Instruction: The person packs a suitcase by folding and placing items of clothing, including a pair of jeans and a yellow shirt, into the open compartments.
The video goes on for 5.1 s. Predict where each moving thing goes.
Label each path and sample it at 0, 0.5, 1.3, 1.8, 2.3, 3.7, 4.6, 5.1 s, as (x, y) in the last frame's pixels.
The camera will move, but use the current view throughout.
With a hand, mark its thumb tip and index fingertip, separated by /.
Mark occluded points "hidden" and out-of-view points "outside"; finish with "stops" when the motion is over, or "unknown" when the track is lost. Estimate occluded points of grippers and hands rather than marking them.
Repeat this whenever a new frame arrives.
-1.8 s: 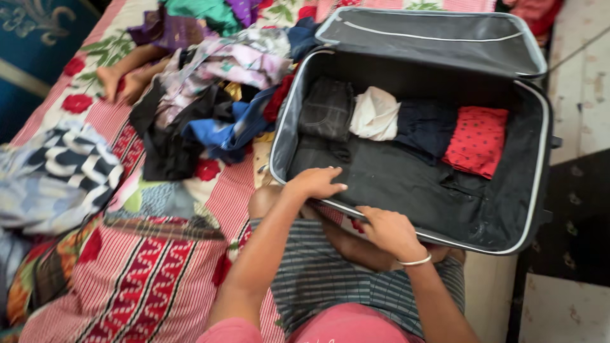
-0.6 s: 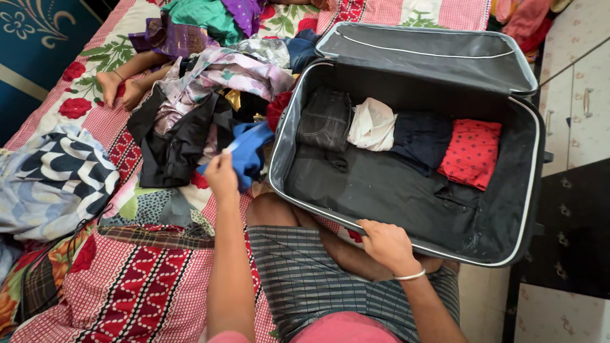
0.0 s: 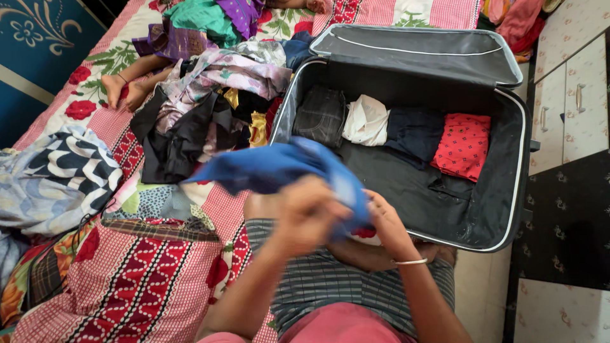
blue denim jeans: (291, 171) (390, 205) (363, 201) (399, 194) (434, 208) (400, 229) (366, 196) (369, 197)
left hand: (339, 209)/(338, 213) (369, 241)/(367, 233) (352, 211)/(355, 203) (331, 189)/(334, 180) (357, 203)/(353, 184) (396, 227)/(396, 209) (400, 230)/(405, 204) (396, 220)/(400, 209)
right hand: (368, 202)/(357, 192) (423, 216)/(431, 186) (393, 229)/(399, 201) (483, 199)/(488, 191) (462, 207)/(461, 209) (467, 246)/(459, 223) (407, 215)/(413, 221) (412, 222)/(414, 222)

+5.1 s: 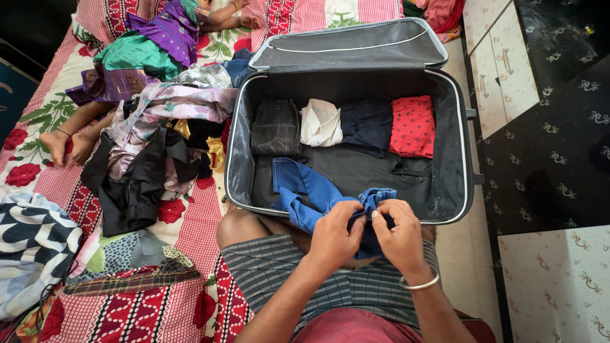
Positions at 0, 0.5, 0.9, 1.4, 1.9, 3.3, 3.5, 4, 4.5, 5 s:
blue denim jeans: (329, 200) (330, 201) (330, 199) (330, 200) (326, 201) (326, 202) (328, 202) (349, 207) (344, 205) (324, 196)
left hand: (360, 216)/(361, 204) (365, 220)/(367, 212) (368, 222)/(370, 213) (364, 215)/(366, 207) (360, 210)/(360, 205) (361, 221)/(360, 209) (361, 223)/(363, 211) (334, 200)/(339, 198) (364, 217)/(361, 198) (359, 204)/(357, 202)
right hand: (376, 214)/(379, 213) (373, 211)/(380, 217) (377, 208)/(382, 216) (375, 210)/(381, 217) (369, 211)/(375, 214) (373, 216)/(379, 216) (374, 217)/(380, 221) (399, 196)/(399, 208) (393, 195)/(386, 197) (363, 212)/(370, 217)

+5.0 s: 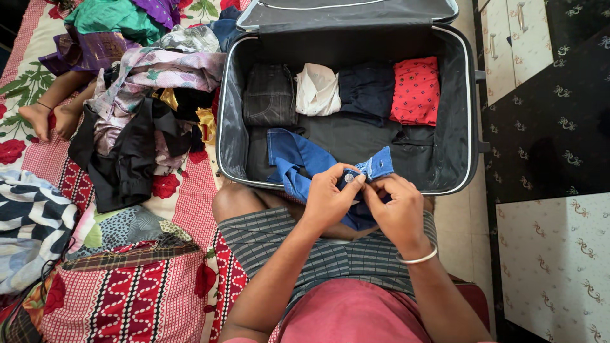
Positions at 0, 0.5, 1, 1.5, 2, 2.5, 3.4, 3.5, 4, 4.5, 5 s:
blue denim jeans: (324, 169) (325, 169) (325, 169) (324, 169) (329, 168) (381, 152) (361, 167) (355, 166) (353, 160) (356, 171) (361, 174)
left hand: (361, 177)/(359, 175) (365, 183)/(362, 178) (369, 189)/(366, 184) (368, 187)/(365, 181) (366, 187)/(363, 182) (356, 187)/(349, 166) (345, 174)/(335, 168) (336, 166)/(334, 164) (309, 142)/(317, 148) (324, 158)/(331, 163) (351, 182)/(351, 179)
right hand: (365, 186)/(372, 190) (370, 186)/(369, 189) (370, 191)/(367, 190) (371, 195)/(368, 191) (378, 193)/(377, 193) (442, 148)/(440, 120) (371, 155)/(371, 153) (374, 158)/(380, 152) (382, 163)/(376, 158) (365, 173)/(366, 166) (372, 169)/(370, 171)

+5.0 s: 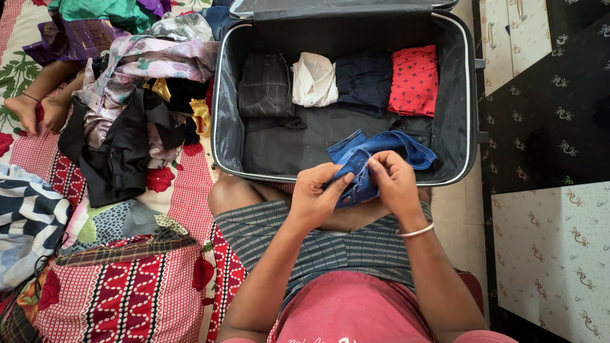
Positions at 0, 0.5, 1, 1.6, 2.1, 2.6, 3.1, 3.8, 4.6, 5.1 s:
blue denim jeans: (360, 167) (352, 166) (346, 161) (393, 47) (338, 141) (347, 151) (346, 160) stops
left hand: (351, 175)/(351, 173) (325, 150)/(333, 148) (286, 129)/(290, 121) (279, 45)/(274, 23) (302, 162)/(295, 162) (290, 140)/(289, 137) (322, 201)/(311, 199) (330, 193)/(326, 197) (343, 201)/(346, 197) (350, 206)/(348, 196)
right hand: (371, 161)/(369, 163) (362, 190)/(378, 159) (408, 166)/(396, 150) (519, 31)/(531, 6) (391, 163)/(391, 155) (410, 138)/(405, 133) (393, 184)/(390, 168) (365, 199)/(362, 183) (357, 207)/(355, 201) (359, 203)/(359, 195)

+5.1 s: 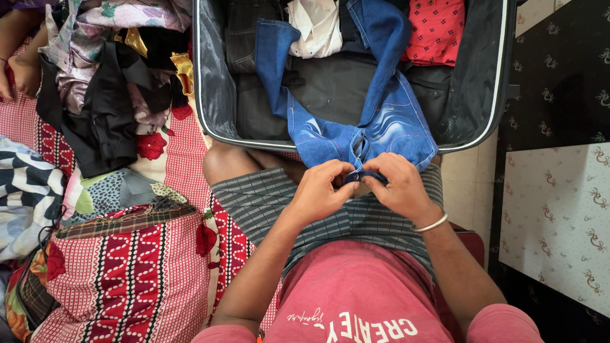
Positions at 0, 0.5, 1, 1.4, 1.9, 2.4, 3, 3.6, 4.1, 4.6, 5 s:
left hand: (355, 184)/(353, 172) (352, 179)/(351, 174) (348, 180)/(349, 172) (351, 181)/(348, 174) (352, 175)/(350, 167) (350, 176)/(348, 169) (353, 173)/(350, 168) (353, 172)/(353, 170) (345, 118)/(342, 114) (348, 133)/(352, 127) (354, 135)/(366, 127)
right hand: (365, 179)/(366, 171) (364, 179)/(360, 170) (362, 178)/(360, 172) (364, 180)/(360, 173) (358, 173)/(359, 169) (358, 174)/(358, 168) (362, 168)/(362, 162) (369, 181)/(366, 174) (366, 130)/(368, 121) (362, 143)/(362, 137) (367, 127)/(369, 125)

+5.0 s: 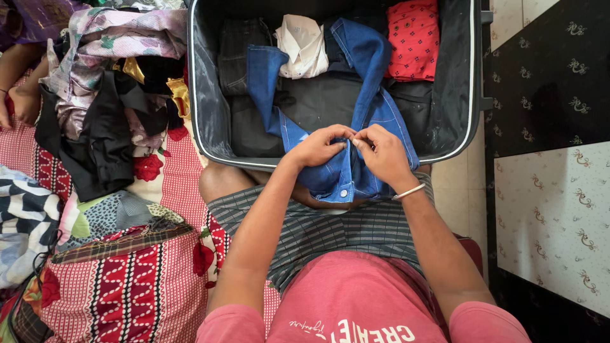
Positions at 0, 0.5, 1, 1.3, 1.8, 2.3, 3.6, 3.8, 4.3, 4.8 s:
left hand: (345, 148)/(356, 140) (338, 138)/(347, 130) (340, 138)/(348, 130) (341, 139)/(349, 129) (343, 139)/(348, 132) (341, 137)/(346, 130) (332, 193)/(318, 185) (323, 199)/(321, 184) (314, 191)/(310, 189) (300, 177)/(296, 185)
right hand: (355, 141)/(358, 139) (349, 150)/(354, 139) (352, 145)/(357, 135) (352, 140)/(352, 133) (354, 140)/(355, 136) (357, 153)/(357, 151) (380, 188)/(380, 171) (385, 185)/(386, 177) (386, 179)/(392, 172) (379, 187)/(384, 164)

